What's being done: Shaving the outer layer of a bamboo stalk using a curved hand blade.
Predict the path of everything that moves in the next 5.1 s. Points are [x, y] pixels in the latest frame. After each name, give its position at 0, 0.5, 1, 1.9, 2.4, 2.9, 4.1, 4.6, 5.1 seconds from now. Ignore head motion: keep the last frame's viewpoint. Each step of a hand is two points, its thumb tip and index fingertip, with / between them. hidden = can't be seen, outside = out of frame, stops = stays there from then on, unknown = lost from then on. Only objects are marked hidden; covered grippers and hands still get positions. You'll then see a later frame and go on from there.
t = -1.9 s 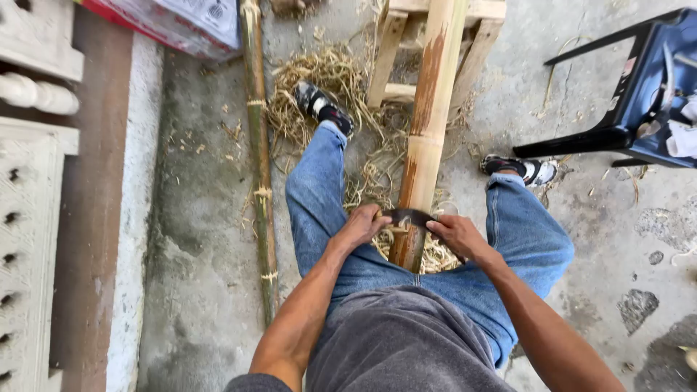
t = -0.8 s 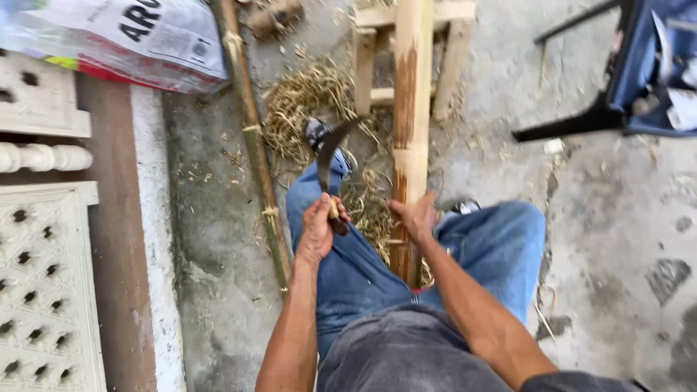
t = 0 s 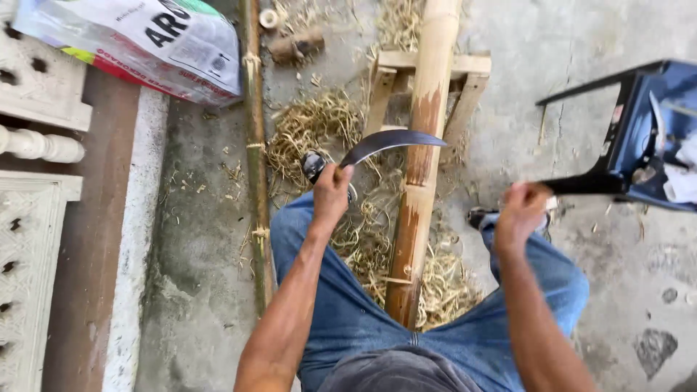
curved hand blade: [374, 143] [437, 69] [437, 63] [422, 189] [420, 182] hidden [423, 189] [425, 166] [440, 51]
left hand: [350, 171]/[347, 180] [421, 77]/[409, 85] [422, 74]/[410, 80] [408, 193]/[394, 197] [409, 185]/[397, 186] [430, 51]/[420, 50] [407, 203]/[395, 206] [412, 174]/[400, 176] [429, 57]/[417, 55]
right hand: [509, 184]/[513, 185] [459, 71]/[463, 71] [455, 65]/[469, 71] [440, 196]/[457, 200] [443, 187]/[448, 190] unknown

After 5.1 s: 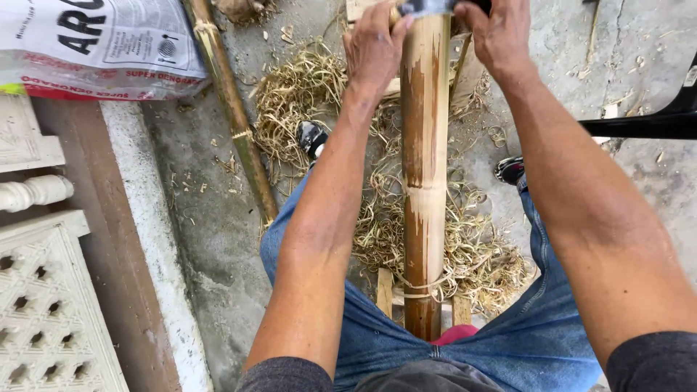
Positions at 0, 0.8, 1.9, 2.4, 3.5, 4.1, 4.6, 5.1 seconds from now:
curved hand blade: [425, 5] [425, 197] [437, 47] [438, 169] [430, 5] [437, 142] [438, 222] [429, 141]
left hand: [411, 20]/[394, 19] [411, 215]/[398, 216] [419, 63]/[403, 64] [425, 179]/[410, 179] [419, 11]/[399, 11] [425, 153]/[408, 151] [427, 235]/[413, 238] [415, 152]/[401, 150]

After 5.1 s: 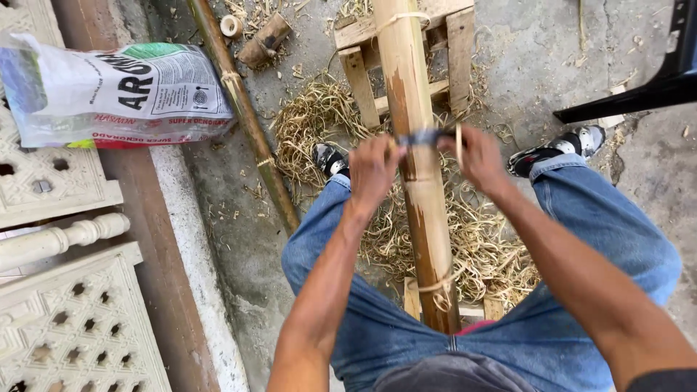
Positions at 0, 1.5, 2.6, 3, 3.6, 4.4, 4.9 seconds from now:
curved hand blade: [417, 138] [425, 205] [442, 205] [425, 239] [391, 52] [416, 217] [410, 201]
left hand: [404, 149]/[392, 149] [415, 212]/[403, 213] [429, 215]/[414, 216] [411, 247]/[402, 250] [383, 65]/[372, 63] [404, 226]/[395, 227] [395, 212]/[386, 211]
right hand: [445, 140]/[445, 138] [450, 215]/[459, 219] [464, 212]/[474, 209] [452, 244]/[463, 250] [418, 51]/[435, 47] [438, 222]/[464, 223] [433, 205]/[450, 205]

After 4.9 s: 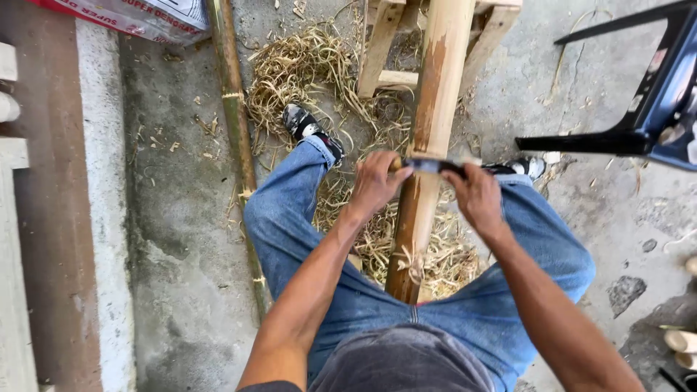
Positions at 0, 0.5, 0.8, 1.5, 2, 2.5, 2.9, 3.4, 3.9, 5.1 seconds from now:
curved hand blade: [425, 166] [433, 112] [438, 78] [406, 242] [449, 44] [448, 78] [436, 158] [423, 208] [422, 212] [407, 254]
right hand: [446, 174]/[457, 179] [487, 13]/[498, 14] [463, 83]/[485, 94] [427, 247]/[441, 250] [475, 50]/[485, 58] [476, 87]/[487, 94] [457, 172]/[475, 174] [446, 223]/[451, 227] [444, 225]/[456, 230] [431, 271]/[445, 274]

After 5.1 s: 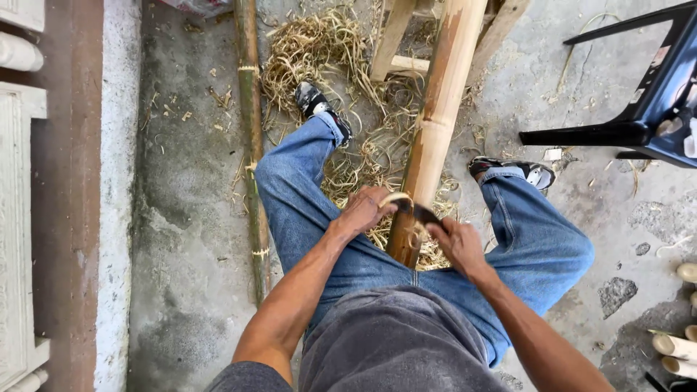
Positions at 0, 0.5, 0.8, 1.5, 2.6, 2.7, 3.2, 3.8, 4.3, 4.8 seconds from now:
curved hand blade: [409, 207] [425, 136] [403, 209] [429, 152] [407, 219] [415, 195] [432, 161] [359, 107] [326, 94] [311, 93]
left hand: [398, 204]/[392, 196] [411, 145]/[401, 140] [387, 212]/[381, 209] [415, 158]/[401, 158] [396, 214]/[383, 210] [403, 200]/[389, 196] [417, 167]/[402, 165] [343, 154]/[335, 165] [310, 140]/[317, 154] [301, 140]/[309, 153]
right hand: [431, 222]/[444, 228] [446, 150]/[463, 161] [424, 218]/[437, 225] [451, 160]/[464, 166] [434, 223]/[440, 226] [437, 208]/[442, 211] [451, 171]/[458, 174] [451, 175]/[460, 175] [399, 166]/[437, 167] [402, 169]/[425, 168]

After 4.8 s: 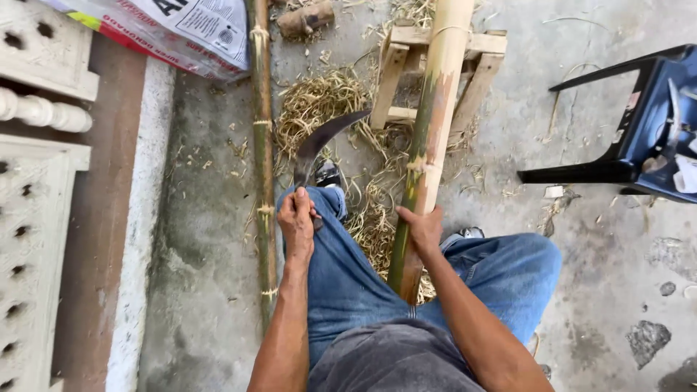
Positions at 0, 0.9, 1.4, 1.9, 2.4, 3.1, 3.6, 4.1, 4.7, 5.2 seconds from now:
curved hand blade: [310, 147] [356, 114] [430, 119] [436, 110] [442, 102] [408, 236] [444, 77] [448, 85] [438, 158] [422, 229]
left hand: [302, 189]/[310, 198] [338, 156]/[345, 170] [408, 124]/[398, 132] [443, 26]/[430, 28] [425, 108]/[412, 106] [392, 232]/[382, 225] [430, 83]/[417, 85] [431, 92]/[418, 92] [424, 164]/[410, 163] [409, 233]/[398, 230]
right hand: [399, 209]/[422, 206] [401, 205]/[434, 203] [475, 135]/[496, 125] unknown

